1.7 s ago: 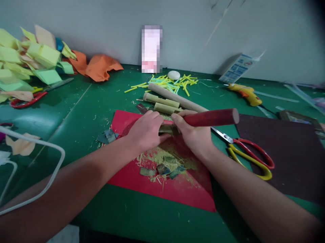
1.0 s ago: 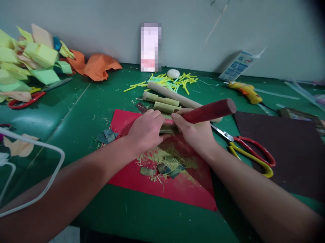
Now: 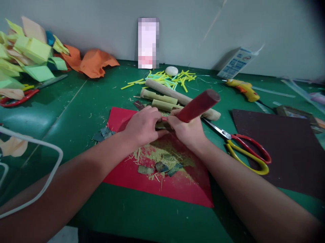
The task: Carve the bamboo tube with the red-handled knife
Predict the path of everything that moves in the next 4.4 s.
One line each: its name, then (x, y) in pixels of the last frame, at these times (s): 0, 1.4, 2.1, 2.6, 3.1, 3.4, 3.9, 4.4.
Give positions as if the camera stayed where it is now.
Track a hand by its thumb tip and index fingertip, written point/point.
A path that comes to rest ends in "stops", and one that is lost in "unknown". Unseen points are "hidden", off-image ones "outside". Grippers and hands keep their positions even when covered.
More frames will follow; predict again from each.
red-handled carving knife: (194, 109) (138, 115) (143, 125) (140, 123) (139, 122) (138, 122) (139, 121) (140, 117)
short green bamboo tube: (162, 126) (165, 127) (171, 137) (169, 133) stops
left hand: (166, 130)/(159, 125) (157, 107)/(158, 104) (165, 122)/(165, 129) (160, 119)/(161, 124) (159, 118)/(160, 125) (160, 118)/(159, 125) (161, 118)/(160, 125) (162, 118)/(160, 129)
right hand: (169, 117)/(177, 123) (170, 131)/(172, 126) (163, 142)/(167, 135) (167, 140)/(173, 133) (162, 139)/(169, 134) stops

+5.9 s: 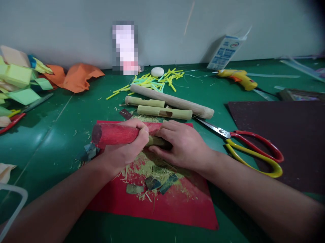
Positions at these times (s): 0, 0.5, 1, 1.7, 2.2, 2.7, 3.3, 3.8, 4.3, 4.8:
red-handled carving knife: (121, 134) (131, 145) (129, 136) (128, 128) (117, 122) (123, 126) (129, 128) (122, 124) (124, 123) (126, 122)
left hand: (144, 127)/(145, 137) (151, 133)/(149, 141) (150, 128)/(146, 138) (149, 126)/(143, 137) (142, 126)/(139, 134) (148, 126)/(144, 137) (150, 125)/(146, 134) (145, 126)/(141, 137) (146, 124)/(141, 135) (147, 124)/(142, 134)

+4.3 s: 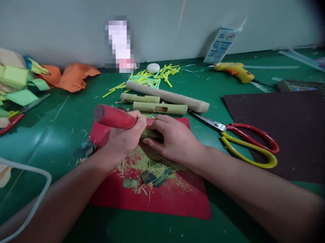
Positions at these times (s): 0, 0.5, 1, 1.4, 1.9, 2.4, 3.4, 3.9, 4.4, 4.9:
red-handled carving knife: (119, 119) (120, 117) (113, 118) (119, 117) (113, 123) (120, 118) (117, 117) (108, 121) (112, 123) (120, 133)

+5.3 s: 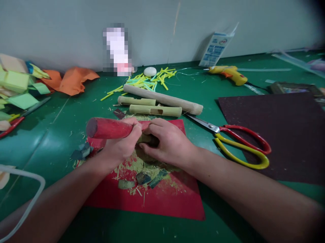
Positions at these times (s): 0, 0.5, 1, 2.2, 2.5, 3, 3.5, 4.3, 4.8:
red-handled carving knife: (113, 129) (108, 124) (110, 124) (106, 124) (107, 124) (110, 127) (109, 128) (105, 122) (111, 122)

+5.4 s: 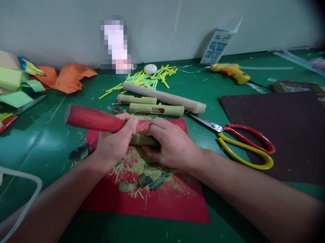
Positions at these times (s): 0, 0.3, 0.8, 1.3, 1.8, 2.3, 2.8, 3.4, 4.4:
red-handled carving knife: (101, 121) (108, 124) (113, 127) (123, 124) (115, 128) (103, 124) (110, 121) (108, 116) (123, 137)
short green bamboo tube: (146, 140) (146, 139) (147, 139) (151, 137) (148, 136) (147, 135) (147, 135) (146, 136) (152, 136)
left hand: (135, 118)/(131, 132) (139, 121)/(135, 135) (140, 123)/(136, 134) (152, 122)/(141, 134) (138, 123)/(135, 135) (134, 126)/(131, 139) (135, 121)/(135, 133) (136, 121)/(135, 133) (143, 125)/(138, 136)

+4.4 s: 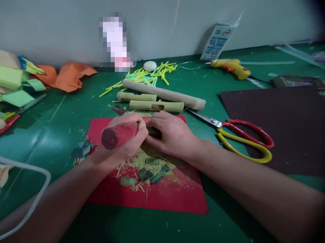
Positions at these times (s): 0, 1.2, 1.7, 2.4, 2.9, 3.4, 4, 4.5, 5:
red-handled carving knife: (123, 133) (105, 117) (115, 118) (113, 117) (116, 123) (111, 116) stops
short green bamboo tube: (152, 132) (147, 130) (148, 132) stops
left hand: (143, 122)/(139, 132) (133, 119)/(132, 130) (137, 118)/(135, 128) (137, 118)/(133, 129) (138, 118)/(137, 126) (135, 119)/(135, 128) (138, 117)/(136, 128) unknown

